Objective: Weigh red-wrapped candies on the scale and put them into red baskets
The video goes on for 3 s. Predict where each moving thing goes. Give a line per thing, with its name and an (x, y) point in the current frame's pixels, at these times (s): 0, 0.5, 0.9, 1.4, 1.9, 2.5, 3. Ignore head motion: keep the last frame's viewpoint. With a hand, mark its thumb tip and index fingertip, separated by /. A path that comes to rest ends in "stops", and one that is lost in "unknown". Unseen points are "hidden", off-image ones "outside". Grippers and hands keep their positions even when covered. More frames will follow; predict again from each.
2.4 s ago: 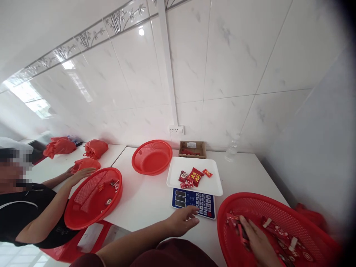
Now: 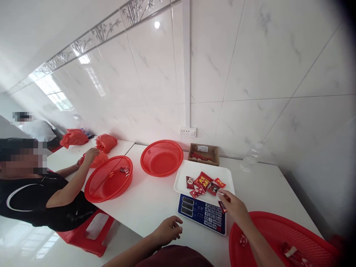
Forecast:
left hand: (181, 230)/(182, 225) (190, 235)/(190, 229) (193, 250)/(196, 245) (175, 233)/(174, 236) (162, 199)/(161, 203) (154, 171)/(155, 173) (145, 175)/(146, 175)
right hand: (219, 193)/(217, 192) (274, 247)/(277, 236) (262, 246)/(264, 236) (215, 192)/(218, 184) (200, 182)/(205, 176) (210, 191)/(218, 186) (196, 179)/(205, 174)

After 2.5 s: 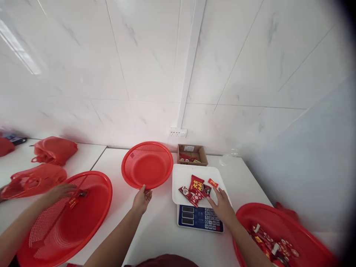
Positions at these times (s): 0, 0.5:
left hand: (145, 186)/(147, 189) (133, 194)/(134, 194)
right hand: (209, 197)/(212, 188) (192, 186)/(198, 178)

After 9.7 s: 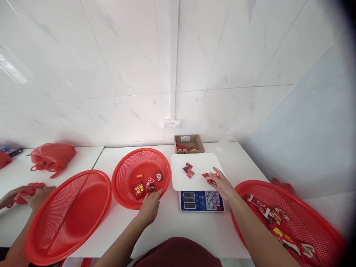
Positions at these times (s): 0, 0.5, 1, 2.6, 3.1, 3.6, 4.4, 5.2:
left hand: (158, 202)/(162, 191) (152, 199)/(158, 189) (156, 195)/(160, 187) (157, 196)/(160, 186) (157, 196)/(160, 186) (159, 198)/(163, 188) (186, 218)/(187, 216) (183, 213)/(182, 208)

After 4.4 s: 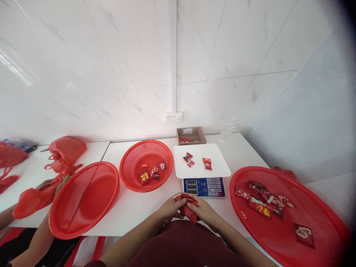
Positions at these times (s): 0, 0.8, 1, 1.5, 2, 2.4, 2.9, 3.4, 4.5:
large plain red packet: (189, 210) (188, 205) (191, 209) (200, 210) (200, 207) (206, 164) (205, 158) (202, 161) (195, 160)
small red and gold candy: (178, 197) (176, 195) (176, 197) (172, 195) (173, 197) stops
left hand: (188, 200)/(189, 199) (185, 196)/(185, 193) (186, 197)/(185, 196) (177, 192)/(178, 198) (177, 192)/(177, 200) (177, 194)/(176, 202) (175, 195)/(174, 203) (176, 195)/(175, 202) (178, 198)/(176, 202)
right hand: (185, 203)/(182, 195) (189, 193)/(186, 196) (190, 204)/(187, 206) (199, 206)/(198, 209) (200, 201)/(199, 205) (210, 167)/(211, 163) (196, 164)/(191, 161) (206, 154)/(206, 154) (211, 163)/(210, 162)

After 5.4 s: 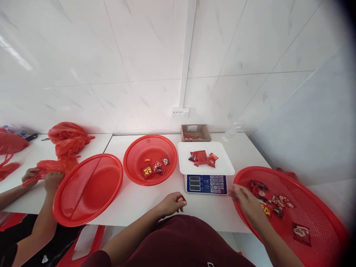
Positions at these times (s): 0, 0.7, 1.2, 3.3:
small red and gold candy: (181, 199) (194, 201) (190, 201) hidden
left hand: (188, 203)/(184, 203) (196, 197)/(193, 211) (196, 196)/(195, 209) (222, 205)/(212, 207)
right hand: (235, 188)/(228, 188) (198, 194)/(200, 207) (195, 194)/(198, 206) (270, 193)/(275, 192)

